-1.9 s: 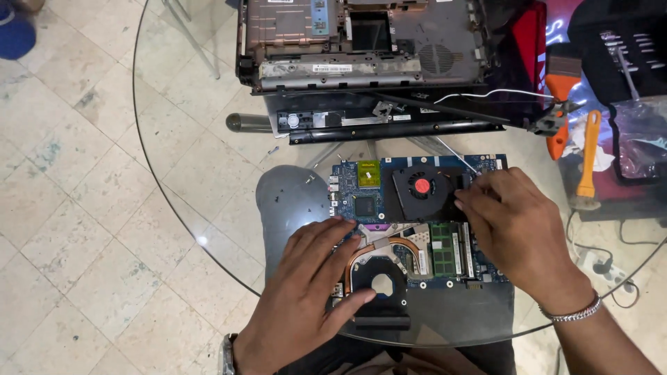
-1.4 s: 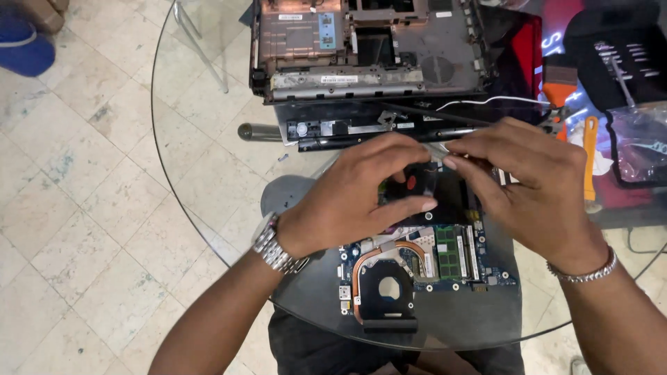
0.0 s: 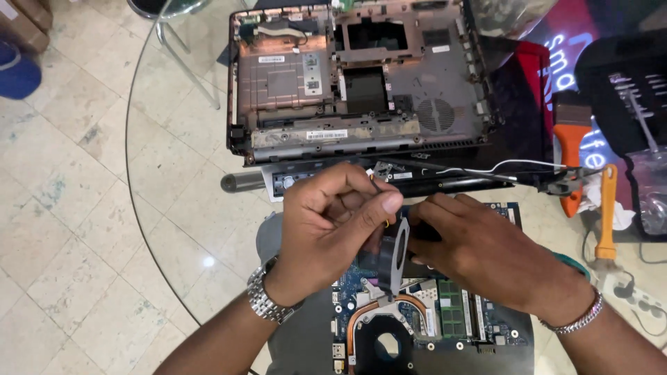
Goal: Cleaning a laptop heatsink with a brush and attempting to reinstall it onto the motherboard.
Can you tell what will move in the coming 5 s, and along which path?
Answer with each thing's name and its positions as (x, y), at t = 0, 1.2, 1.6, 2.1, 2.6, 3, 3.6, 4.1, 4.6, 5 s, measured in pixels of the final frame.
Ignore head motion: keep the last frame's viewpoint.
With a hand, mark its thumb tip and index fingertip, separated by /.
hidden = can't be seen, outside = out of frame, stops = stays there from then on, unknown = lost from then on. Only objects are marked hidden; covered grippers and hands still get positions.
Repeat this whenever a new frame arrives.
black and silver laptop cooling fan: (392, 255) (482, 250) (489, 257) (486, 237) (485, 230) (489, 236) (489, 240) (493, 233) (504, 239) (515, 246)
left hand: (394, 200)/(389, 203) (437, 243)/(428, 232) (443, 264)/(435, 247) (434, 242)/(431, 236) (439, 245)/(429, 232) (435, 242)/(431, 232) (430, 235)/(430, 225) (431, 227)/(436, 233) (426, 238)/(433, 227) (421, 238)/(437, 232)
right hand: (415, 252)/(418, 242) (495, 250)/(428, 226) (451, 244)/(453, 250) (447, 243)/(433, 233) (441, 235)/(438, 226) (440, 239)/(444, 231) (442, 230)/(446, 216) (447, 229)/(447, 220) (443, 227)/(460, 214) (449, 229)/(457, 218)

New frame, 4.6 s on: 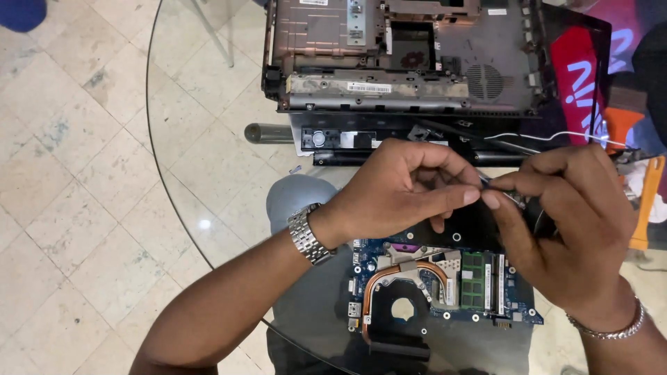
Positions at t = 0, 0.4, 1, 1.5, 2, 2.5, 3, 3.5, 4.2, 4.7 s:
black and silver laptop cooling fan: (538, 217) (543, 224) (527, 225) (477, 273) (510, 263) (513, 255) (513, 272) (478, 305) hidden hidden
left hand: (475, 198)/(479, 190) (473, 196)/(485, 194) (472, 198)/(477, 195) (443, 203)/(422, 213) (442, 240)/(440, 246) (465, 229)/(469, 230) (458, 248)/(464, 252) (453, 219)/(452, 225) (426, 160)/(411, 172) (424, 158)/(422, 170)
right hand: (488, 193)/(507, 181) (494, 195)/(505, 183) (487, 191)/(498, 188) (427, 258)/(435, 264) (454, 237)/(459, 241) (467, 235)/(478, 224) (463, 248)/(475, 245) (435, 276)/(442, 276) (367, 292)/(370, 285) (365, 289)/(370, 287)

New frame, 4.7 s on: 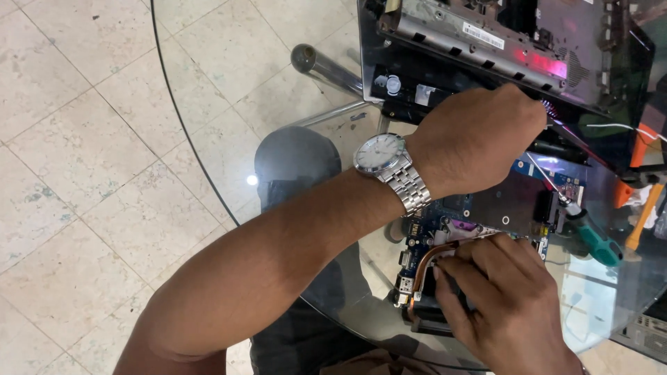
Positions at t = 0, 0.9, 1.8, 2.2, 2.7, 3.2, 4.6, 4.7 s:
left hand: (503, 137)/(508, 149) (504, 130)/(508, 154) (498, 134)/(507, 154) (514, 129)/(513, 154) (505, 132)/(507, 156) (517, 133)/(524, 152) (475, 318)/(464, 313) (472, 318)/(461, 315)
right hand: (437, 268)/(440, 267) (428, 268)/(436, 270) (434, 271)/(435, 267) (435, 266)/(434, 256) (433, 270)/(431, 256) (459, 276)/(453, 263) (499, 321)/(482, 308) (494, 320)/(478, 302)

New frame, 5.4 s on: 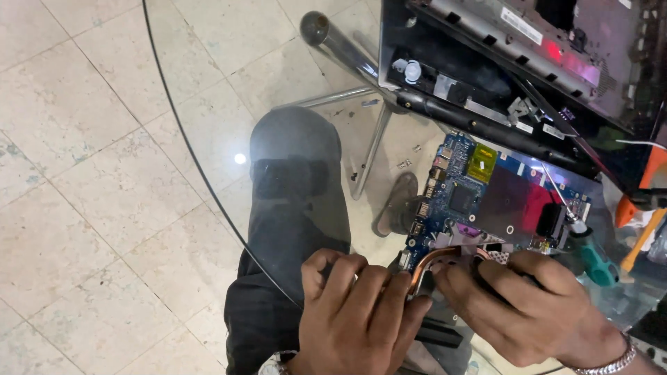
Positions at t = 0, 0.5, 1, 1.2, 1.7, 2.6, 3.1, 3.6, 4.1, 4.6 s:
black and silver laptop cooling fan: (511, 283) (490, 281) (496, 281) (492, 285) (515, 300) hidden hidden hidden hidden hidden
left hand: (433, 302)/(415, 283) (425, 298)/(407, 282) (427, 292)/(405, 281) (420, 286)/(412, 291) (444, 310)/(428, 291) outside outside/(474, 366) (466, 370)/(474, 363) (440, 340)/(450, 318) (420, 303)/(413, 294)
right hand: (457, 295)/(443, 272) (453, 266)/(434, 268) (454, 282)/(435, 268) (444, 278)/(437, 265) (454, 331)/(440, 303) outside outside/(478, 369) outside/(485, 364) (475, 322)/(472, 305) (455, 275)/(442, 263)

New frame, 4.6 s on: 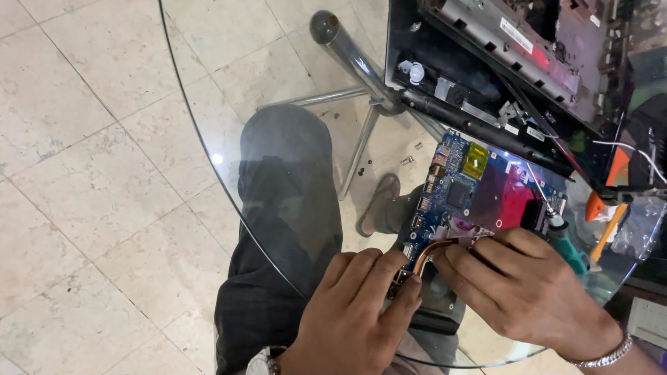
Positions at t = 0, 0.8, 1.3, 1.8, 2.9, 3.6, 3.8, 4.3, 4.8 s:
left hand: (424, 292)/(416, 283) (427, 295)/(418, 278) (428, 300)/(419, 278) (430, 295)/(419, 278) (427, 297)/(422, 274) (428, 298)/(421, 276) (428, 292)/(421, 275) (427, 297)/(421, 281) (469, 312)/(472, 305)
right hand: (453, 266)/(441, 255) (451, 267)/(442, 260) (453, 263)/(444, 260) (448, 264)/(442, 256) (426, 274)/(448, 270) (431, 262)/(451, 271) (427, 266)/(461, 278) (452, 273)/(453, 263) (468, 295)/(463, 301)

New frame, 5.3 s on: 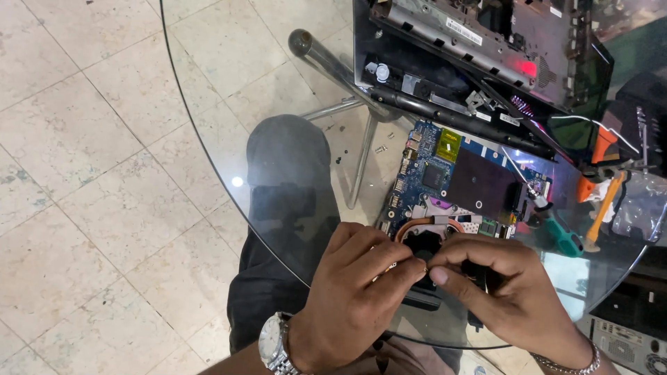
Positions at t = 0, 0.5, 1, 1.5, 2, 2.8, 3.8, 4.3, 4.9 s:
black and silver laptop cooling fan: (476, 276) (468, 267) (455, 259) (454, 255) (454, 257) (459, 251) (462, 247) (488, 276) (494, 276)
left hand: (424, 265)/(421, 266) (406, 274)/(397, 250) (399, 271)/(397, 249) (399, 277)/(397, 250) (399, 281)/(398, 249) (401, 288)/(402, 250) (402, 272)/(405, 244) (424, 289)/(427, 257) (458, 318)/(449, 244)
right hand: (432, 270)/(427, 272) (424, 251)/(419, 260) (415, 238)/(406, 249) (414, 234)/(406, 247) (417, 235)/(411, 245) (414, 238)/(426, 257) (433, 218)/(424, 216) (497, 278)/(505, 244) (485, 318)/(510, 279)

